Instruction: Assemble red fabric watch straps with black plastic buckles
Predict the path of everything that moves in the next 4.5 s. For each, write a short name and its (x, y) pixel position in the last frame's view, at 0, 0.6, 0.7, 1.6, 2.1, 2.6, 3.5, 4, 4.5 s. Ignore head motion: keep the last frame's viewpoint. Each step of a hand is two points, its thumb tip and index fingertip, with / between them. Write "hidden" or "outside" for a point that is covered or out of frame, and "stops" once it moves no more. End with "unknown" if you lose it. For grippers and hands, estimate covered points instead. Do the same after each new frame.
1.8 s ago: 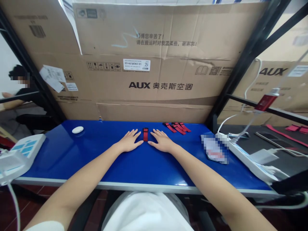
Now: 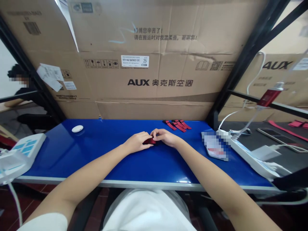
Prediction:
red fabric strap: (150, 141) (154, 135) (155, 132) (142, 143) (127, 134) stops
red fabric strap: (169, 124) (169, 124) (169, 124) (169, 124) (167, 124) (161, 133) (149, 138) (149, 137) (156, 126)
left hand: (153, 145)/(154, 140) (152, 143)/(150, 139) (152, 142)/(150, 137) (148, 135)/(147, 138) (128, 129)/(122, 127) (131, 129)/(127, 126) (153, 143)/(153, 137) (153, 142)/(152, 136) (155, 139)/(155, 141)
right hand: (153, 138)/(156, 138) (156, 131)/(159, 133) (157, 128)/(159, 130) (149, 130)/(151, 131) (163, 133)/(165, 130) (166, 133)/(159, 128) (151, 138)/(154, 138) (152, 136)/(156, 139) (158, 124)/(160, 126)

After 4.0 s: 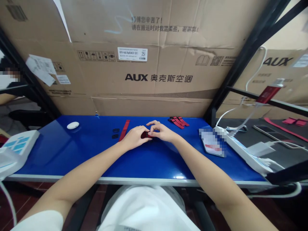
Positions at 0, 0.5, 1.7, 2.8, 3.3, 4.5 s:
red fabric strap: (147, 134) (154, 122) (129, 130) stops
red fabric strap: (177, 123) (177, 123) (177, 123) (154, 129) (149, 129) (156, 118)
left hand: (151, 139)/(150, 133) (153, 136)/(153, 138) (124, 123)/(120, 125) (147, 136)/(147, 132) (151, 136)/(149, 131) (151, 132)/(151, 130)
right hand: (150, 133)/(154, 136) (156, 120)/(158, 123) (156, 125)/(158, 127) (163, 131)/(154, 125) (152, 135)/(151, 130) (158, 121)/(156, 124)

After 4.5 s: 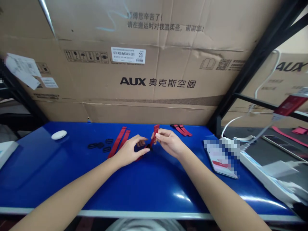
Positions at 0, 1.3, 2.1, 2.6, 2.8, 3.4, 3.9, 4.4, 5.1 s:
red fabric strap: (154, 135) (125, 135) stops
red fabric strap: (180, 130) (180, 130) (176, 128) (152, 140) (145, 144) (144, 149) (147, 149) (150, 135) (156, 140)
left hand: (148, 147)/(149, 143) (112, 140)/(100, 152) (105, 133)/(96, 138) (136, 145)/(138, 143) (138, 143)/(137, 138) (147, 153)/(147, 148) (147, 152)/(149, 147) (148, 149)/(149, 144) (139, 139)/(141, 145)
right hand: (156, 135)/(155, 138) (154, 142)/(153, 142) (168, 138)/(172, 135) (162, 143)/(158, 139) (154, 147)/(152, 143) (149, 150)/(150, 147) (148, 147)/(154, 150) (152, 138)/(153, 139) (162, 126)/(165, 130)

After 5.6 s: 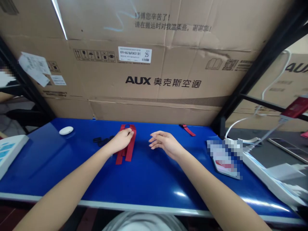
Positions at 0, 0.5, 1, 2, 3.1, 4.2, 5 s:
red fabric strap: (131, 144) (123, 146) (123, 146) (123, 146) (123, 146) hidden hidden
red fabric strap: (188, 130) (188, 130) (185, 128) (151, 143) (151, 142) (140, 154) (127, 146)
left hand: (134, 131)/(131, 137) (113, 128)/(107, 131) (110, 134)/(105, 134) (152, 150)/(152, 141) (151, 149)/(151, 143) (147, 140)/(143, 147) (128, 133)/(123, 134)
right hand: (153, 135)/(152, 135) (170, 132)/(171, 134) (181, 134)/(185, 133) (155, 146)/(155, 141) (157, 140)/(159, 143) (149, 135)/(148, 138) (152, 138)/(151, 140)

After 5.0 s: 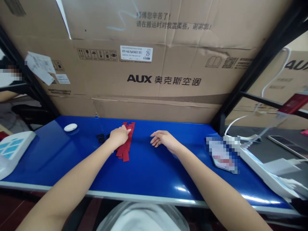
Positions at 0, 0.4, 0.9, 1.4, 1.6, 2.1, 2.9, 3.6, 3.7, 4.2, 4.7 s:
red fabric strap: (128, 141) (133, 133) (153, 140) (166, 129) (166, 135) (170, 138) (156, 137) (163, 137) (166, 140) (156, 139) (153, 137)
black plastic buckle: hidden hidden hidden (136, 136) (134, 136) (137, 137) (149, 136) hidden hidden hidden hidden
black plastic buckle: hidden hidden hidden hidden hidden hidden hidden (135, 136) (136, 137) (147, 135) (149, 136)
left hand: (130, 129)/(124, 131) (131, 132)/(131, 132) (143, 135)/(141, 137) (144, 139)/(140, 132) (139, 140)/(137, 133) (141, 141)/(139, 135) (150, 139)/(147, 134) (141, 141)/(137, 137) (140, 142)/(138, 139) (148, 137)/(145, 134) (148, 137)/(147, 133)
right hand: (153, 134)/(152, 136) (153, 135)/(151, 132) (167, 133)/(164, 134) (180, 128)/(177, 126) (184, 137)/(176, 134) (157, 139)/(158, 136) (152, 135)/(150, 130) (154, 134)/(156, 135) (153, 138)/(154, 139) (152, 137)/(154, 138) (153, 135)/(153, 135)

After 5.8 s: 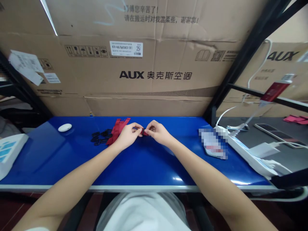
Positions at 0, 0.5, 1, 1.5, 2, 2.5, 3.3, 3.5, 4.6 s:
black plastic buckle: (142, 132) (141, 132) (136, 130) hidden hidden hidden hidden hidden hidden
left hand: (145, 130)/(143, 129) (140, 131)/(140, 127) (136, 130)/(134, 130) (142, 126)/(138, 127) (144, 129)/(144, 128) (146, 134)/(146, 126) (147, 137)/(145, 131) (144, 131)/(142, 124) (142, 131)/(141, 127)
right hand: (145, 131)/(148, 130) (152, 131)/(150, 129) (151, 129)/(151, 129) (145, 132)/(147, 129) (144, 132)/(147, 131) (146, 130)/(147, 128) (143, 131)/(146, 130) (146, 128)/(148, 126) (144, 133)/(144, 128)

